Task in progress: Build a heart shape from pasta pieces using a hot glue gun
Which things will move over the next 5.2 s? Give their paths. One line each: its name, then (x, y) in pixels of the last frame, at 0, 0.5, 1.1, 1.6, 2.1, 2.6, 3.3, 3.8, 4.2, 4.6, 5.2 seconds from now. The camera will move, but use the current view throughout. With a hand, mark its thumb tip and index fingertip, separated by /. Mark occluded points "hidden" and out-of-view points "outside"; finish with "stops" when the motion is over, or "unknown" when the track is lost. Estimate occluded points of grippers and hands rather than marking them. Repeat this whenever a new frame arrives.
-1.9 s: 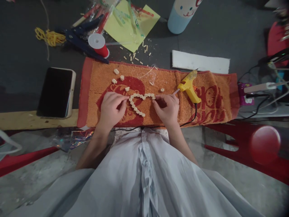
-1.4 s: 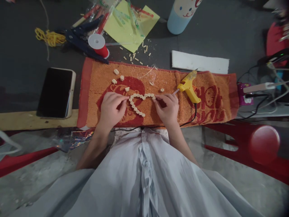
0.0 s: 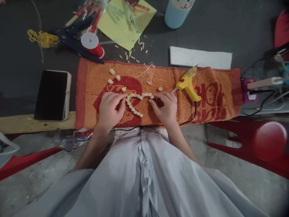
left hand: (124, 100)/(129, 97) (147, 92)/(150, 93) stops

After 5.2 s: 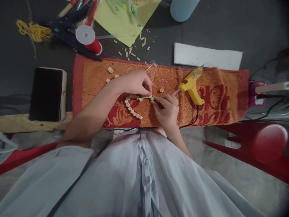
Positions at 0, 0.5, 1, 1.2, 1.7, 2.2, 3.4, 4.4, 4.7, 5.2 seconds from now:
yellow hot glue gun: (191, 85) (191, 85) (191, 85) (191, 85) (191, 85) (191, 85) (191, 85) (192, 83) (212, 81) (223, 114)
small ridged pasta piece: (152, 99) (152, 99) (161, 97) (163, 93) (166, 95) (167, 100) (169, 106) (172, 93) stops
left hand: (149, 95)/(150, 96) (149, 95)/(150, 96) (151, 96)/(150, 95) (150, 98)/(151, 95) (153, 97)/(151, 94) (153, 99)/(152, 93) (169, 109)/(168, 100) (149, 98)/(151, 95) (150, 97)/(151, 95) (152, 97)/(151, 94)
right hand: (153, 100)/(152, 99) (153, 100)/(152, 99) (160, 99)/(161, 96) (163, 94)/(163, 94) (171, 97)/(167, 95) (169, 100)/(168, 98) (175, 109)/(170, 106) (185, 89)/(194, 83) (204, 91)/(204, 86) (210, 117)/(199, 115)

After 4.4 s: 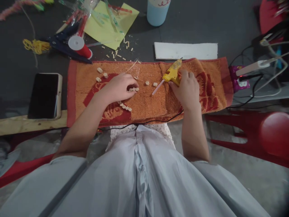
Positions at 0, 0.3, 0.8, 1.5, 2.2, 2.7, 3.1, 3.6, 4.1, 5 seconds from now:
yellow hot glue gun: (173, 74) (187, 68) (196, 92) (157, 99) (157, 99) (157, 98) (159, 98) (158, 98) (157, 97) (199, 85)
right hand: (169, 80)/(177, 74) (183, 78)/(185, 75) (188, 97)/(180, 99) (152, 104)/(151, 116) (152, 103)/(151, 117) (151, 103)/(152, 116) (153, 103)/(152, 116) (153, 102)/(152, 114) (152, 103)/(151, 114) (187, 93)/(183, 90)

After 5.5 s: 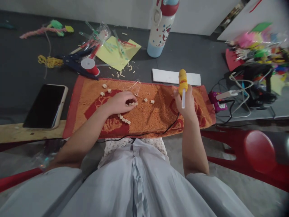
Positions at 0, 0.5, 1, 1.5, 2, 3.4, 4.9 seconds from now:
yellow hot glue gun: (183, 81) (176, 80) (175, 82) stops
small ridged pasta piece: (153, 102) (153, 102) (153, 102) (152, 101) (153, 101) (141, 108) (140, 107)
right hand: (174, 92)/(179, 87) (174, 87)/(178, 83) (156, 100)/(155, 97) (151, 102)/(150, 98) (152, 103)/(151, 101) (141, 110)/(139, 109) (141, 108)/(139, 109)

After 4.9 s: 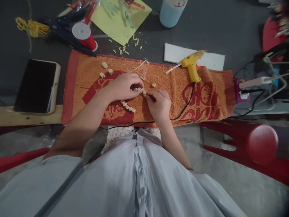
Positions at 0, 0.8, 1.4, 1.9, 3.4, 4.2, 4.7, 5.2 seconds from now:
left hand: (141, 91)/(142, 90) (141, 90)/(141, 91) (141, 90)/(142, 91) (132, 85)/(139, 83) (129, 114)/(129, 114) (140, 92)/(140, 90) (141, 92)/(141, 91) (138, 91)/(138, 90)
right hand: (147, 94)/(144, 96) (146, 93)/(143, 95) (147, 94)/(144, 96) (145, 96)/(145, 94) (144, 97)/(141, 90) (144, 95)/(145, 96) stops

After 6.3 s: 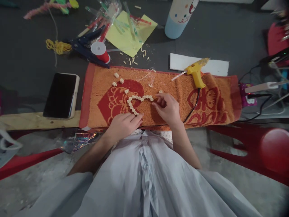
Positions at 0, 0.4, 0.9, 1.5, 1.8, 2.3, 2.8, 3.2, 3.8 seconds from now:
left hand: (141, 121)/(142, 116) (139, 120)/(141, 116) (131, 119)/(133, 119) (128, 117)/(130, 116) (128, 117)/(131, 117) (118, 97)/(120, 97) (124, 96)/(126, 97) (148, 97)/(149, 95) (149, 97)/(148, 98)
right hand: (154, 103)/(155, 97) (153, 102)/(151, 98) (158, 106)/(158, 109) (159, 106)/(160, 111) (158, 106)/(159, 110) (153, 105)/(155, 102) (153, 105)/(155, 104) (151, 101)/(153, 101) (153, 100)/(152, 102)

